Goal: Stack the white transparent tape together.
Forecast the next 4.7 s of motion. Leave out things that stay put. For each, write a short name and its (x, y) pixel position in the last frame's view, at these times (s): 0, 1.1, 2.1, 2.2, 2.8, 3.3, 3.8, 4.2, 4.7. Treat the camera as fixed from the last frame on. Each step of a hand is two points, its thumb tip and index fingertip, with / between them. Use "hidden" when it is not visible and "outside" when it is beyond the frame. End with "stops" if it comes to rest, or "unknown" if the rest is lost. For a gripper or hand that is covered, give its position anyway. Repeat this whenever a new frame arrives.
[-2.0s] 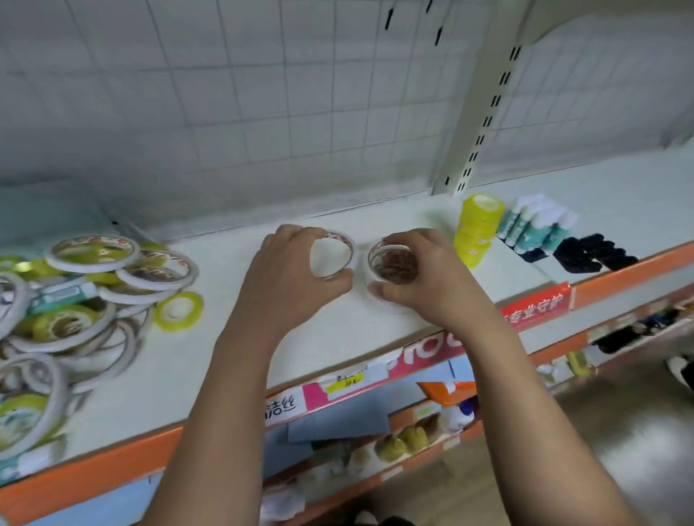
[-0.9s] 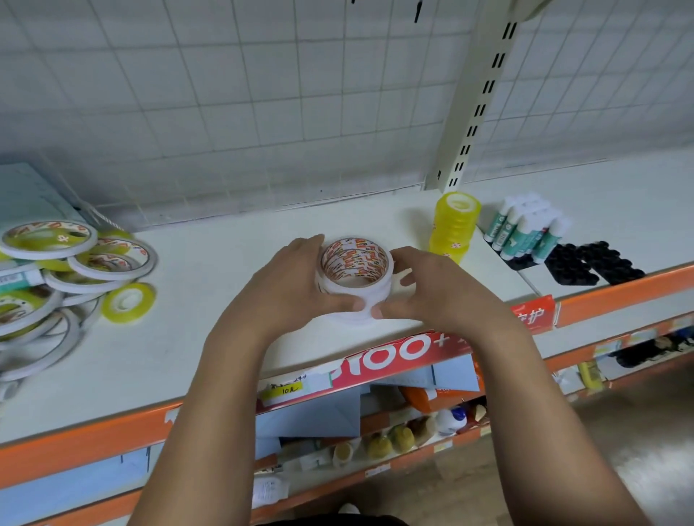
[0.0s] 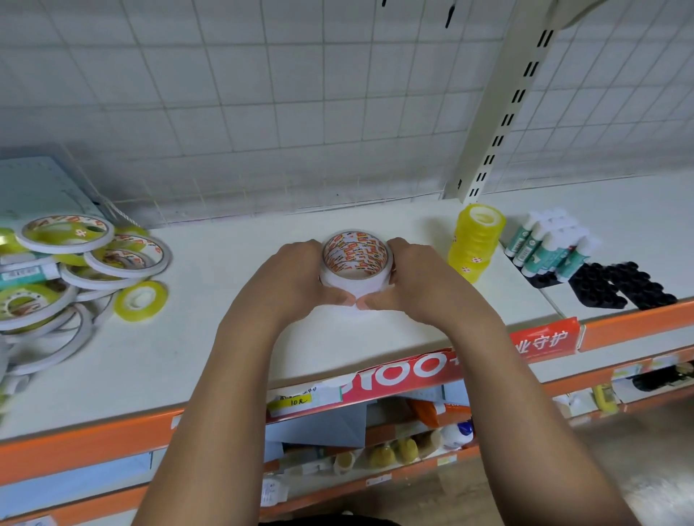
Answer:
white tape roll: (356, 257) (337, 241) stops
white tape roll: (356, 269) (337, 248) stops
white tape roll: hidden outside outside outside outside (71, 233) (261, 214) (319, 215) (333, 230)
white tape roll: (65, 232) (65, 232) (56, 231) (71, 229) (74, 228) (177, 225) (336, 223) (346, 240) (338, 243)
left hand: (355, 303)/(332, 264) (132, 328)/(127, 316) outside outside outside (71, 256)/(66, 216) (279, 236)/(261, 206) (344, 234)/(323, 201) (351, 276)/(317, 226)
right hand: (354, 306)/(378, 259) (173, 318)/(172, 315) (16, 240)/(35, 239) (4, 235)/(48, 216) outside/(38, 209) (114, 248)/(145, 203) (303, 244)/(325, 199) (331, 275)/(344, 220) (349, 273)/(364, 247)

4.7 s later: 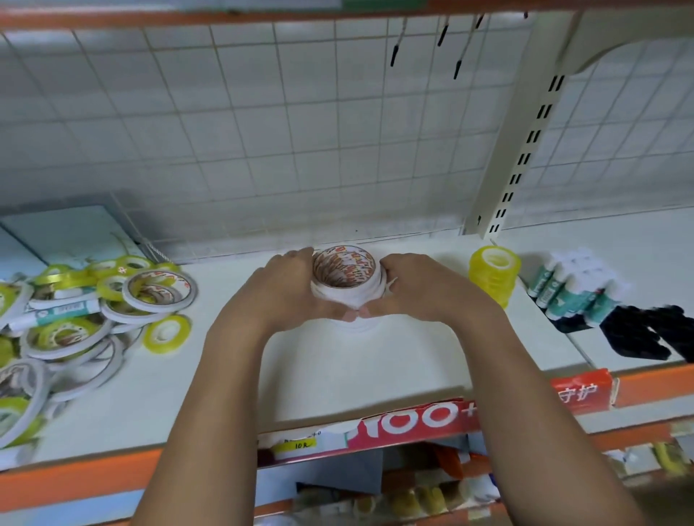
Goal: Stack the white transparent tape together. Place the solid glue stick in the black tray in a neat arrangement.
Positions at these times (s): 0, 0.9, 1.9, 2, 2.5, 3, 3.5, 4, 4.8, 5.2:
green and white glue stick: (55, 313) (55, 313) (55, 313) (55, 313) (55, 313) (44, 316) outside (11, 358) (121, 347) (389, 362)
green and white glue stick: outside outside outside outside outside outside outside (3, 396) (88, 336) (334, 356)
left hand: (358, 318)/(329, 266) (362, 309)/(341, 276) (89, 360)/(84, 354) (81, 350)/(75, 342) (6, 331)/(19, 317) outside outside outside (63, 348)/(83, 316) (341, 364)/(351, 347)
right hand: (358, 314)/(374, 286) (350, 311)/(378, 293) (112, 352)/(110, 352) (112, 340)/(107, 346) (63, 318)/(51, 312) (45, 321)/(29, 312) outside (4, 372)/(1, 350) (107, 356)/(110, 340) (372, 364)/(372, 349)

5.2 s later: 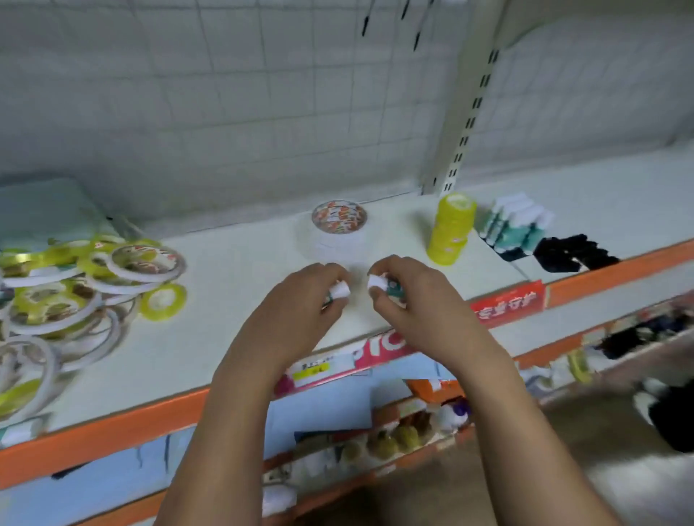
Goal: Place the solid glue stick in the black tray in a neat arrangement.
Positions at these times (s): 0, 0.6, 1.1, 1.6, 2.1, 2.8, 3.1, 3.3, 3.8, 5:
green and white glue stick: (386, 286) (555, 264) (550, 253) (557, 244) (549, 225) (541, 235) stops
green and white glue stick: (335, 293) (497, 269) (509, 272) (506, 276) (506, 276) (504, 275) (502, 275) (502, 275) (508, 267) (503, 241)
left hand: (347, 294)/(353, 280) (514, 268)/(515, 260) (530, 267)/(532, 263) (545, 240)/(543, 240) (552, 217)/(550, 208) (542, 223)/(542, 219) (522, 242)/(531, 220) (498, 268)/(507, 254) (514, 265)/(517, 251) (518, 246)/(507, 244)
right hand: (373, 289)/(370, 279) (544, 269)/(544, 262) (538, 256)/(536, 246) (541, 248)/(536, 236) (554, 225)/(556, 220) (544, 228)/(545, 227) (555, 235)/(557, 236) (538, 255)/(533, 252) (537, 266)/(532, 258) (540, 236)/(541, 236)

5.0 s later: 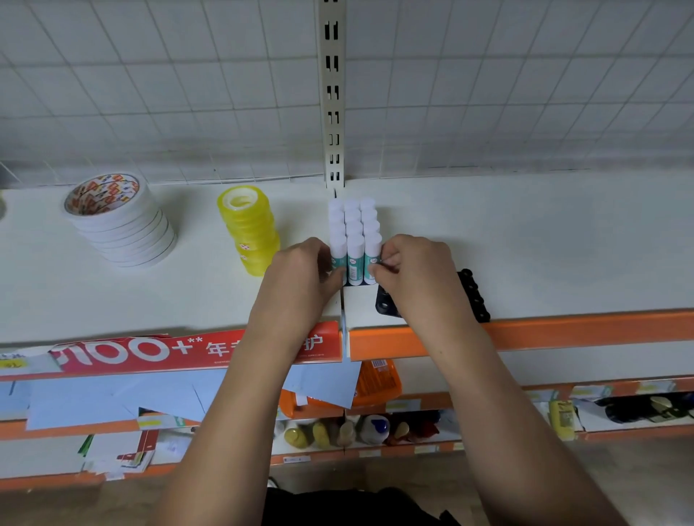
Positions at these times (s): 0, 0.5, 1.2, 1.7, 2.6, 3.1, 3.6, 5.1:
green and white glue stick: hidden hidden outside outside outside outside outside (294, 415)
green and white glue stick: hidden hidden hidden outside outside outside outside (238, 374)
left hand: (340, 270)/(329, 264) (210, 304)/(204, 300) outside outside outside outside outside (231, 387)/(244, 371)
right hand: (375, 262)/(385, 263) (238, 286)/(232, 279) outside outside outside outside outside (274, 413)/(291, 399)

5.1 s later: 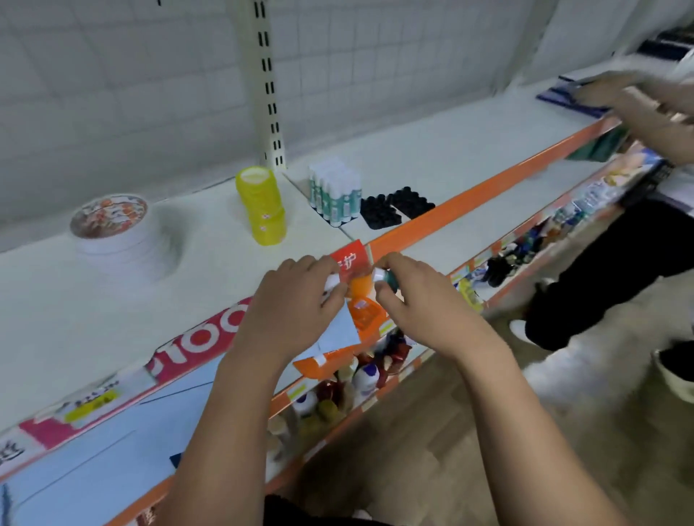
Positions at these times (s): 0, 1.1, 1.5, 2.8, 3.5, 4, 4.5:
green and white glue stick: (346, 203) (346, 203) (346, 203) (327, 169) (329, 175) stops
green and white glue stick: (335, 205) (335, 205) (335, 205) (317, 171) (318, 178) stops
green and white glue stick: (385, 280) (374, 206) (375, 206) (364, 187) (382, 177) (373, 173) (343, 182)
green and white glue stick: (331, 283) (348, 232) (352, 236) (322, 256) (322, 256) (322, 256) hidden
black tray of glue sticks: (335, 200) (335, 200) (335, 200) (318, 171) stops
black plastic tray: (380, 212) (380, 212) (380, 212) (380, 212) (386, 209) (374, 211) (357, 215)
left hand: (343, 279)/(336, 276) (357, 226)/(344, 227) (355, 218)/(337, 220) (355, 188)/(346, 182) (373, 197)/(367, 198) (373, 207)/(363, 200) (356, 210)/(345, 208)
right hand: (375, 283)/(375, 276) (365, 211)/(361, 200) (367, 213)/(363, 202) (368, 190)/(357, 185) (382, 181)/(384, 159) (374, 176)/(372, 153) (348, 186)/(343, 174)

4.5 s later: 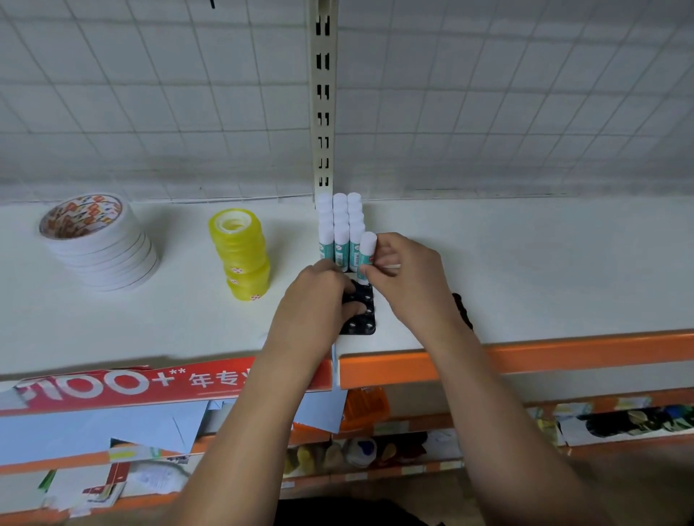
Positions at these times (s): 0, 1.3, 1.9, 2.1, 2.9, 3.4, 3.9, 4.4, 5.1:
green and white glue stick: hidden (325, 301) (351, 264) (352, 264) (350, 270) (350, 270) hidden hidden hidden
left hand: (360, 301)/(353, 290) (324, 298)/(324, 298) (354, 258)/(350, 247) (355, 260)/(349, 248) (346, 273)/(335, 266) outside outside outside outside
right hand: (364, 267)/(365, 250) (338, 305)/(327, 299) (361, 305)/(356, 302) (363, 305)/(354, 302) (358, 307)/(350, 299) (34, 361)/(22, 347) outside outside outside

